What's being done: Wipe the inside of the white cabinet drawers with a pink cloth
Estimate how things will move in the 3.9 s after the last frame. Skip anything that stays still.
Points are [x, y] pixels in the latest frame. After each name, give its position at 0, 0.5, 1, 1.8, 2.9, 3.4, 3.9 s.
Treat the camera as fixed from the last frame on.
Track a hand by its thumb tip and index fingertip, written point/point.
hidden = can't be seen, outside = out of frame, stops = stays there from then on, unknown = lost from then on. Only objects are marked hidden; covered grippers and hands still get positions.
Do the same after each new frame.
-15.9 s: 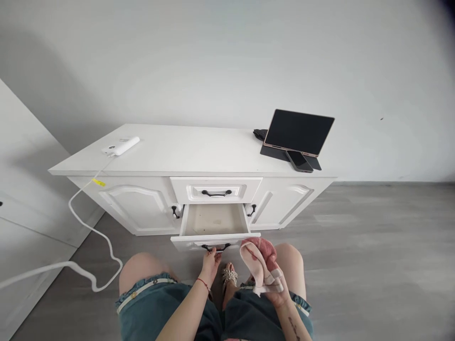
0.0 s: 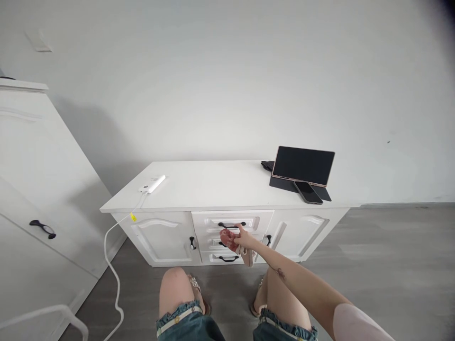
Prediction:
pink cloth: [235, 243] [235, 251] [240, 275] [230, 230] hidden [241, 217] [251, 254]
white top drawer with black handle: [232, 223] [233, 225] [236, 237] [237, 260] stops
right hand: [235, 242]/[233, 227] [237, 251]/[235, 235] [248, 276]/[238, 254] [242, 234]/[228, 224] unknown

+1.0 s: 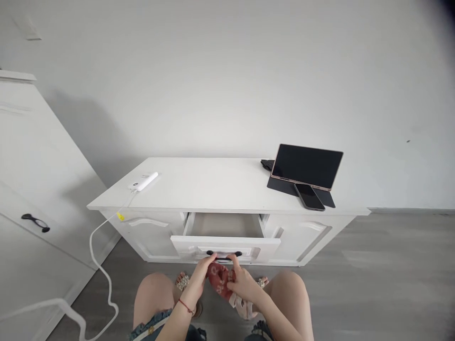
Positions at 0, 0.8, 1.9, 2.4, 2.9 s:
pink cloth: [225, 285] [215, 238] hidden [234, 220] [242, 261]
white top drawer with black handle: [225, 242] [224, 268] [220, 267] stops
left hand: [215, 254]/[218, 259] [220, 286]/[225, 296] [219, 288]/[222, 302] [220, 286]/[225, 297] [221, 287]/[227, 298]
right hand: [234, 287]/[225, 261] [228, 244]/[213, 231] unknown

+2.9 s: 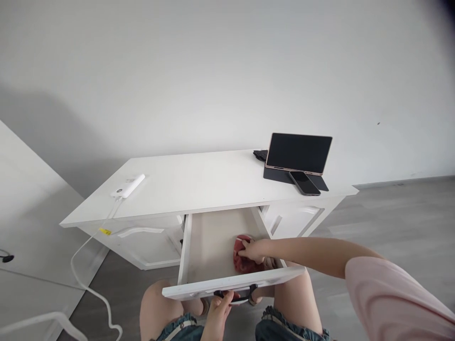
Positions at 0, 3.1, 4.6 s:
pink cloth: [247, 256] [237, 248] [190, 276]
white top drawer with black handle: [229, 265] [228, 248] [232, 248]
left hand: [233, 289]/[238, 298] [228, 273]/[225, 273] [202, 331]/[201, 330]
right hand: [251, 267]/[239, 257] [242, 267]/[229, 258] [190, 272]/[189, 264]

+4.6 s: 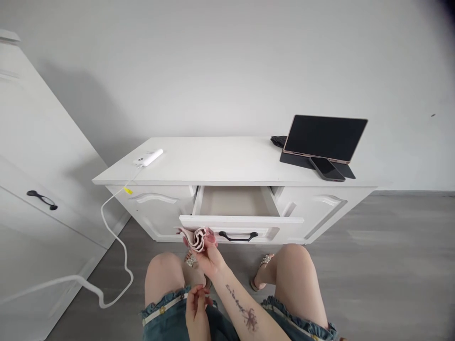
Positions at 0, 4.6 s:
pink cloth: [197, 238] [253, 241]
left hand: [204, 285]/[203, 287] [234, 266]/[229, 269]
right hand: [197, 234]/[196, 227] [253, 235]/[249, 226]

